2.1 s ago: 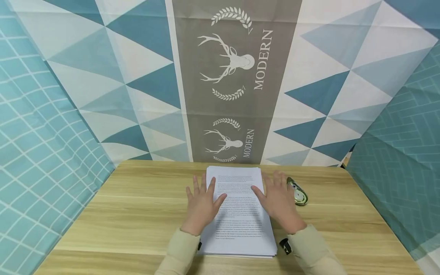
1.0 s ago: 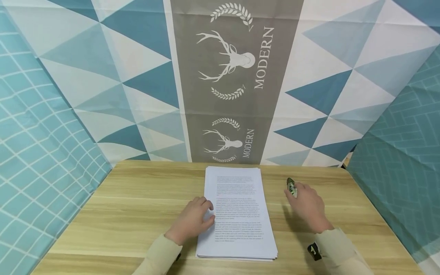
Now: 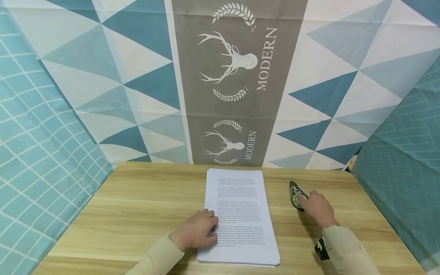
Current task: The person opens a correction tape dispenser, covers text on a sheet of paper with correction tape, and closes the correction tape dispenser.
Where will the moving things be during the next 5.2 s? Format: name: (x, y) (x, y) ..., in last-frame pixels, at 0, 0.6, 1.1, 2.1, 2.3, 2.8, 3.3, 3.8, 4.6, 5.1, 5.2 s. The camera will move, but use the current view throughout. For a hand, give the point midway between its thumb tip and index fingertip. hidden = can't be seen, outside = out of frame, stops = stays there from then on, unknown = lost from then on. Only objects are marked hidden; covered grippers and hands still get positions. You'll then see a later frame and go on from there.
green and black correction tape dispenser: (298, 196) (297, 195) (293, 194) (284, 192) (276, 196) (254, 210) (249, 214) (249, 212) (251, 215) (259, 213) (261, 213)
small dark gray dispenser cap: (292, 184) (291, 183) (286, 182) (267, 185) (256, 191) (234, 210) (228, 214) (227, 212) (229, 215) (220, 212) (217, 210)
right hand: (303, 199) (300, 205) (297, 199) (285, 193) (275, 196) (253, 211) (246, 216) (247, 213) (248, 215) (256, 212) (258, 211)

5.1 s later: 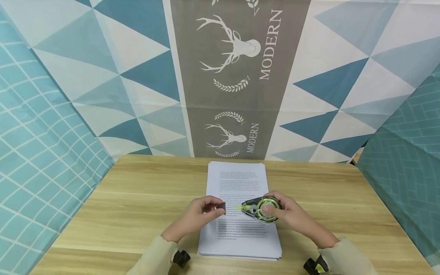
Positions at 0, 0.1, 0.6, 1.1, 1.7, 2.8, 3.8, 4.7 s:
green and black correction tape dispenser: (261, 209) (263, 208) (265, 209) (270, 209) (272, 210) (271, 211) (271, 210) (262, 209)
small dark gray dispenser cap: (221, 207) (218, 205) (196, 200) (173, 202) (167, 205) (164, 206) stops
left hand: (221, 211) (217, 209) (193, 204) (170, 205) (162, 207) (157, 208) (194, 216) (210, 238)
right hand: (258, 207) (260, 206) (263, 207) (268, 206) (269, 207) (269, 207) (267, 207) (258, 209)

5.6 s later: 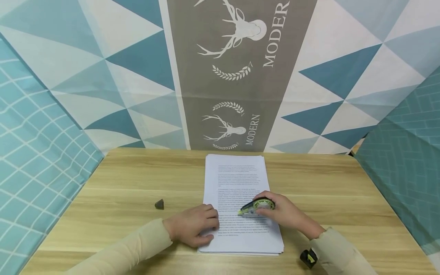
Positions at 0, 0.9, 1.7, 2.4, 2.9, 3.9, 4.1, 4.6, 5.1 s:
green and black correction tape dispenser: (257, 206) (249, 205) (240, 205) (238, 205) (249, 205) (261, 204) (263, 200) (257, 187) (247, 181)
left hand: (211, 236) (212, 236) (212, 236) (212, 234) (212, 234) (211, 233) (210, 222) (209, 212) (210, 212)
right hand: (251, 209) (243, 208) (234, 208) (234, 208) (245, 208) (256, 207) (257, 203) (251, 190) (242, 183)

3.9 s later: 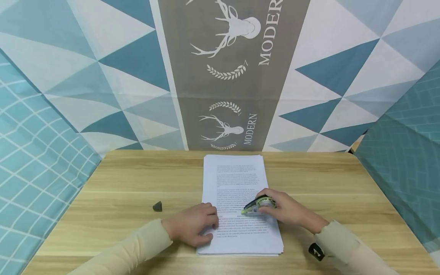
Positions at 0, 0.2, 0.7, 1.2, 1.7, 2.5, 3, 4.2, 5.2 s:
green and black correction tape dispenser: (259, 204) (261, 200) (254, 188) (245, 182) (244, 182) (239, 181) (251, 182) (269, 182) (277, 190)
left hand: (209, 234) (208, 223) (207, 213) (208, 213) (209, 213) (210, 212) (210, 212) (209, 213) (203, 213)
right hand: (253, 207) (255, 203) (248, 190) (240, 184) (238, 184) (235, 184) (247, 183) (266, 184) (273, 189)

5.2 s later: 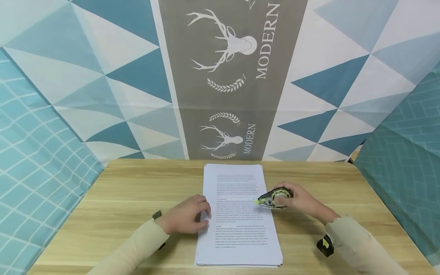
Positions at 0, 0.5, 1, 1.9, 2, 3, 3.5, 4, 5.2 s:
green and black correction tape dispenser: (275, 198) (277, 204) (278, 207) (281, 208) (281, 208) (277, 209) (273, 203) (273, 200) (270, 200)
small dark gray dispenser cap: (157, 215) (157, 215) (157, 215) (158, 215) (158, 214) (176, 209) (198, 199) (203, 196) (208, 200)
left hand: (203, 221) (190, 220) (170, 215) (150, 217) (150, 217) (170, 215) (192, 205) (197, 202) (202, 205)
right hand: (271, 197) (272, 201) (274, 204) (277, 205) (277, 206) (273, 206) (269, 201) (269, 193) (269, 192)

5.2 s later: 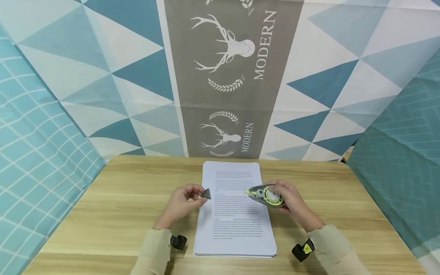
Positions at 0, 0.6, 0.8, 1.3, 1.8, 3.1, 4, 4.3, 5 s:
green and black correction tape dispenser: (266, 195) (262, 196) (262, 195) (258, 196) (254, 197) (250, 198) (249, 202) stops
small dark gray dispenser cap: (206, 194) (214, 195) (216, 196) (220, 197) (226, 198) (230, 199) (230, 201) stops
left hand: (201, 199) (208, 200) (210, 201) (216, 201) (221, 203) (226, 204) stops
right hand: (265, 187) (261, 187) (260, 188) (256, 188) (252, 190) (247, 190) (246, 193) stops

